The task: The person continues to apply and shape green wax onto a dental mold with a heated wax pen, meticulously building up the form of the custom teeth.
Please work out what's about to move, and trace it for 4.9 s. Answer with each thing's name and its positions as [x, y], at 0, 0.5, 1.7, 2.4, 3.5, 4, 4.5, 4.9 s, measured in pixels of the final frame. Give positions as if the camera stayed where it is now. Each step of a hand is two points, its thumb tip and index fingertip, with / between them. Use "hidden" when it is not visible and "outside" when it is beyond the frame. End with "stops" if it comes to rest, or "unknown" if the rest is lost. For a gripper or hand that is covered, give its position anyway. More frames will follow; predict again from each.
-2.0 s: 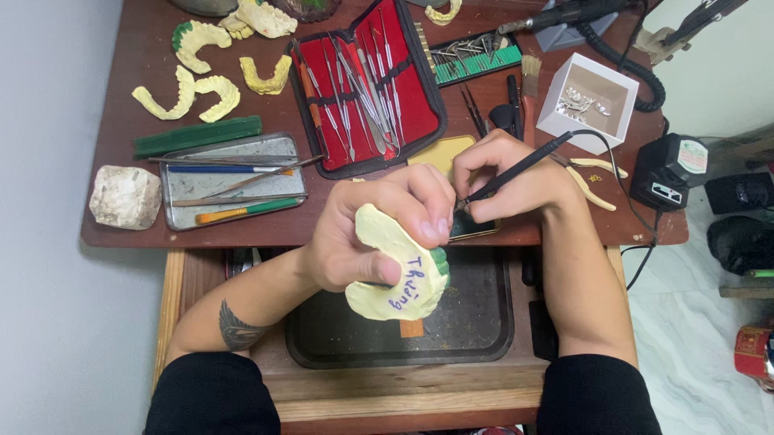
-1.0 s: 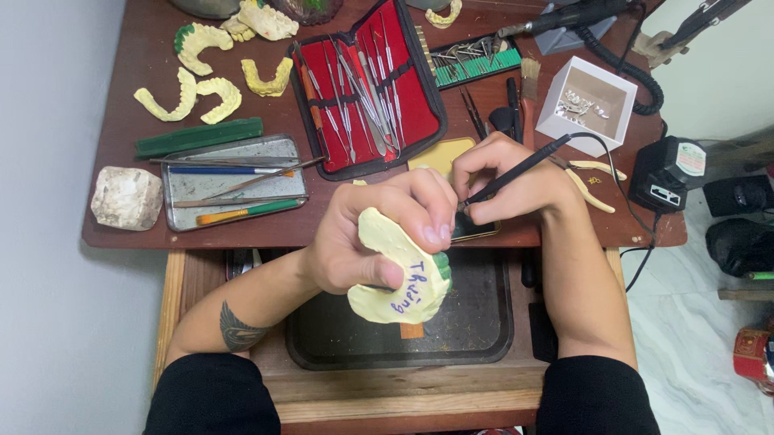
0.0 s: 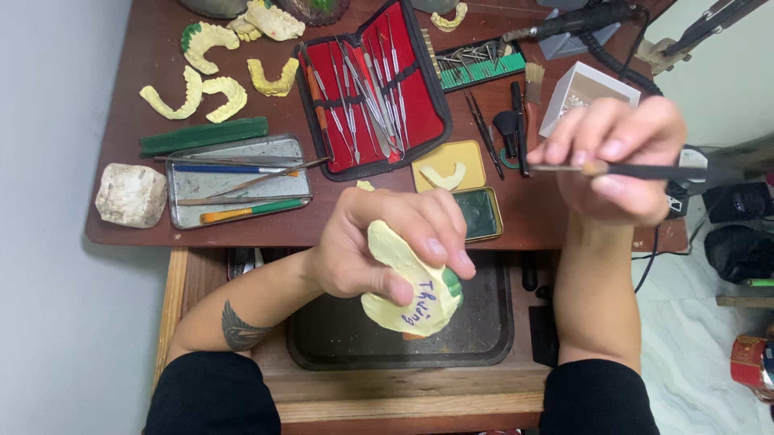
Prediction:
yellow dental mold with green wax and handwriting: [421, 288] [422, 316] [422, 333] stops
black corded wax pen: [635, 172] [599, 324] [598, 356] [597, 360] stops
left hand: [409, 298]/[441, 259] [405, 311]/[435, 252] [408, 327]/[436, 269] [409, 329]/[435, 270] [408, 336]/[436, 275] stops
right hand: [599, 177]/[611, 156] [569, 331]/[595, 311] [552, 362]/[586, 355] [555, 365]/[583, 357] [556, 366]/[587, 358] [554, 365]/[587, 358] [556, 365]/[594, 360] [554, 367]/[587, 361]

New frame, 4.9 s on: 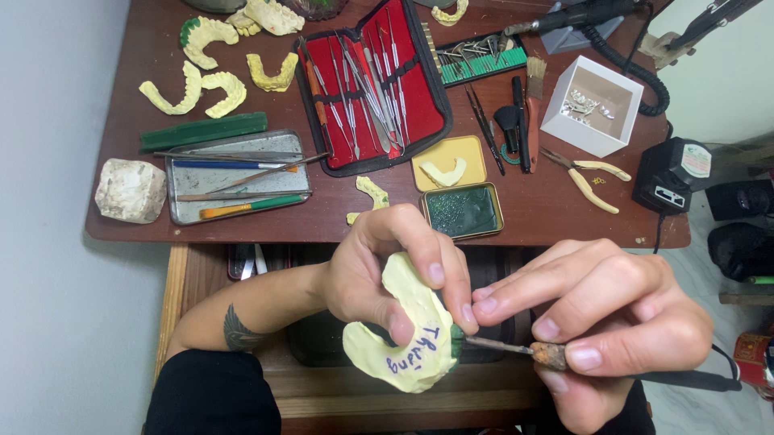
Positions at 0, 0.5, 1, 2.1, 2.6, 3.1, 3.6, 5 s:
yellow dental mold with green wax and handwriting: [418, 336] [421, 339] [424, 340] [459, 316] [451, 326] [435, 279] [432, 290] [423, 294]
black corded wax pen: [597, 362] [599, 364] [603, 360] [627, 350] [623, 349] [602, 333] [645, 328] [596, 341]
left hand: [402, 338]/[431, 276] [404, 341]/[433, 279] [403, 347]/[434, 285] [429, 313]/[433, 310] [429, 311]/[427, 315] [451, 302]/[398, 268] [443, 306]/[400, 317] [461, 306]/[392, 298]
right hand: [552, 367]/[585, 360] [551, 364]/[585, 358] [556, 364]/[595, 354] [600, 355]/[632, 335] [590, 350]/[621, 335] [572, 334]/[603, 314] [629, 339]/[655, 309] [567, 345]/[593, 324]

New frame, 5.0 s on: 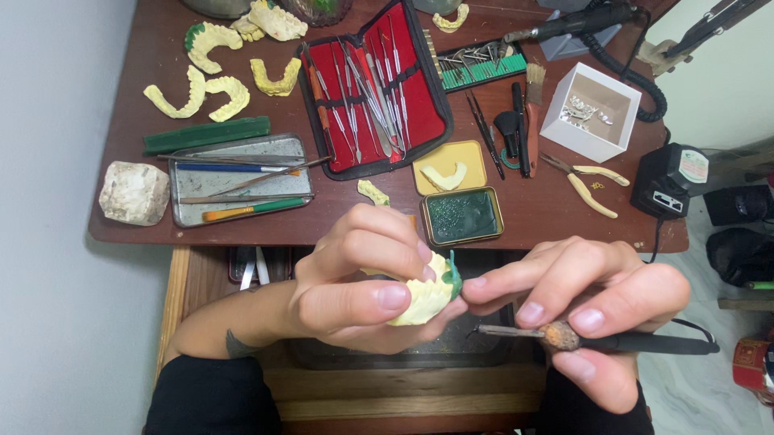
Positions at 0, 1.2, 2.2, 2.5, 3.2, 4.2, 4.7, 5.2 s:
yellow dental mold with green wax and handwriting: [426, 294] [440, 322] [431, 318] [430, 321] [436, 321] [436, 320] [435, 336] [431, 334]
black corded wax pen: [595, 341] [609, 347] [639, 342] stops
left hand: [463, 307]/[396, 297] [447, 418]/[452, 416] [435, 375]/[389, 279] [421, 365]/[397, 263] [434, 367]/[402, 275] [440, 366]/[400, 280] [423, 362]/[401, 276] [415, 346]/[410, 271]
right hand: [567, 345]/[592, 324] [581, 352]/[604, 328] [622, 352]/[651, 328] [619, 348]/[651, 326] [622, 352]/[651, 328] [611, 353]/[646, 327] stops

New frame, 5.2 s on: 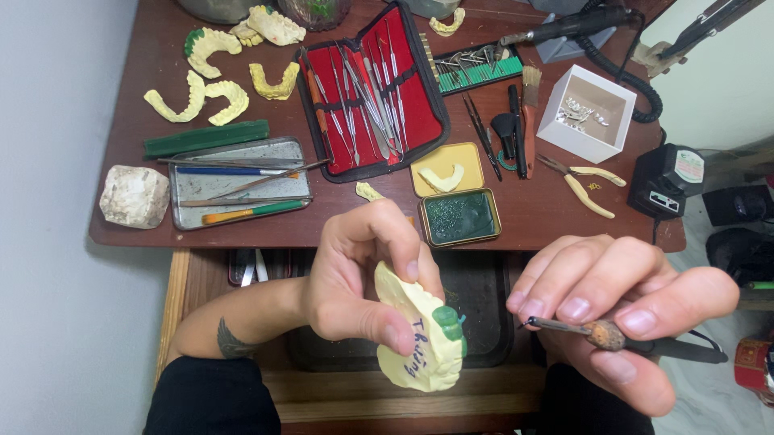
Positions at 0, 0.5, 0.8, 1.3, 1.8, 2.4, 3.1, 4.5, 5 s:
yellow dental mold with green wax and handwriting: [426, 332] [410, 330] [409, 328] [407, 325] [411, 323] [407, 319] [397, 315] [458, 283] [466, 251]
black corded wax pen: [629, 341] [629, 340] [630, 340] [629, 341] [628, 340] [630, 338] [630, 338] [611, 299] [628, 333]
left hand: [410, 344]/[405, 270] [402, 314]/[421, 266] [401, 312]/[426, 269] [403, 306]/[419, 264] [409, 310]/[419, 260] [405, 298]/[418, 253] [392, 280]/[424, 253] [462, 325]/[389, 284] [439, 245]/[430, 232]
right hand: [605, 352]/[638, 326] [607, 350]/[636, 324] [605, 348]/[638, 322] [605, 350]/[634, 323] [604, 350]/[636, 324] [609, 349]/[639, 322] [609, 349]/[639, 322] [592, 307]/[618, 286] [615, 342]/[639, 322]

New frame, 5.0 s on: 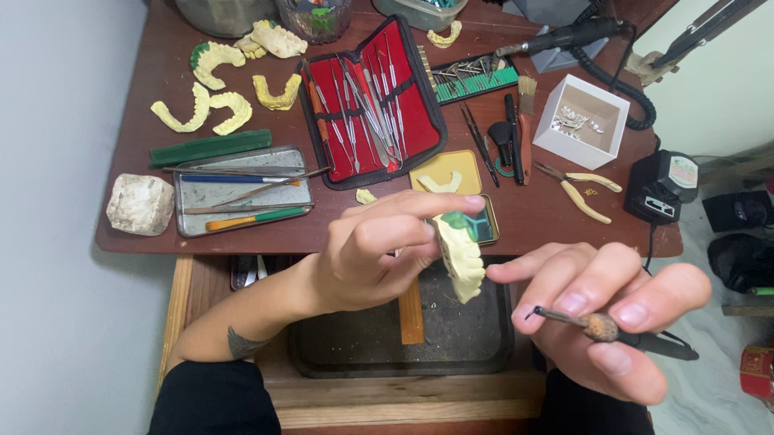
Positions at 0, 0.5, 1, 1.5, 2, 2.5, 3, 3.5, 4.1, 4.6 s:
yellow dental mold with green wax and handwriting: [460, 254] [438, 307] [425, 315] [441, 324] [432, 331] [437, 344] [437, 345] [444, 343] [451, 341] [461, 345]
black corded wax pen: [617, 332] [642, 324] [626, 325] [622, 318] [621, 299] [618, 307] [596, 303] [592, 272] [591, 294] [580, 278]
left hand: [433, 248]/[424, 236] [441, 291]/[459, 237] [432, 305]/[421, 262] [426, 341]/[435, 246] [423, 337]/[401, 265] [428, 354]/[394, 286] [427, 365]/[393, 291] [453, 354]/[453, 272] [450, 325]/[447, 305] [458, 332]/[446, 310]
right hand: [605, 341]/[626, 321] [629, 332]/[655, 309] [615, 335]/[641, 307] [613, 328]/[632, 298] [611, 307]/[629, 280] [610, 313]/[629, 288] [582, 308]/[615, 284] [606, 284]/[573, 249] [512, 309]/[550, 284] [491, 298]/[527, 272]

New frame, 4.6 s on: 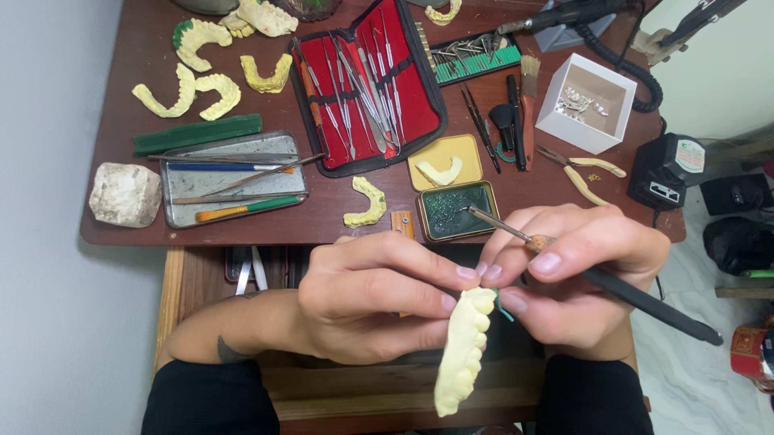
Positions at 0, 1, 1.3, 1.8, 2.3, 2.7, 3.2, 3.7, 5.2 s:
yellow dental mold with green wax and handwriting: [464, 344] [467, 340] [464, 341] [458, 335] [468, 349] [472, 352] [467, 349] [463, 332] [459, 325]
black corded wax pen: [593, 273] [587, 265] [592, 265] [595, 265] [612, 302] [604, 304] [596, 305] [585, 296] [612, 297]
left hand: [460, 330]/[448, 307] [461, 325]/[451, 290] [460, 326]/[448, 263] [459, 357]/[459, 273] [472, 365]/[463, 298] [474, 351]/[465, 289] [464, 341]/[457, 283] [453, 334]/[441, 261] [475, 308]/[469, 272]
right hand: [495, 293]/[536, 267] [495, 294]/[532, 263] [498, 293]/[535, 261] [506, 286]/[543, 256] [520, 328]/[576, 299] [502, 316]/[560, 294] [494, 314]/[545, 296] [484, 304]/[533, 282] [510, 302]/[557, 275]

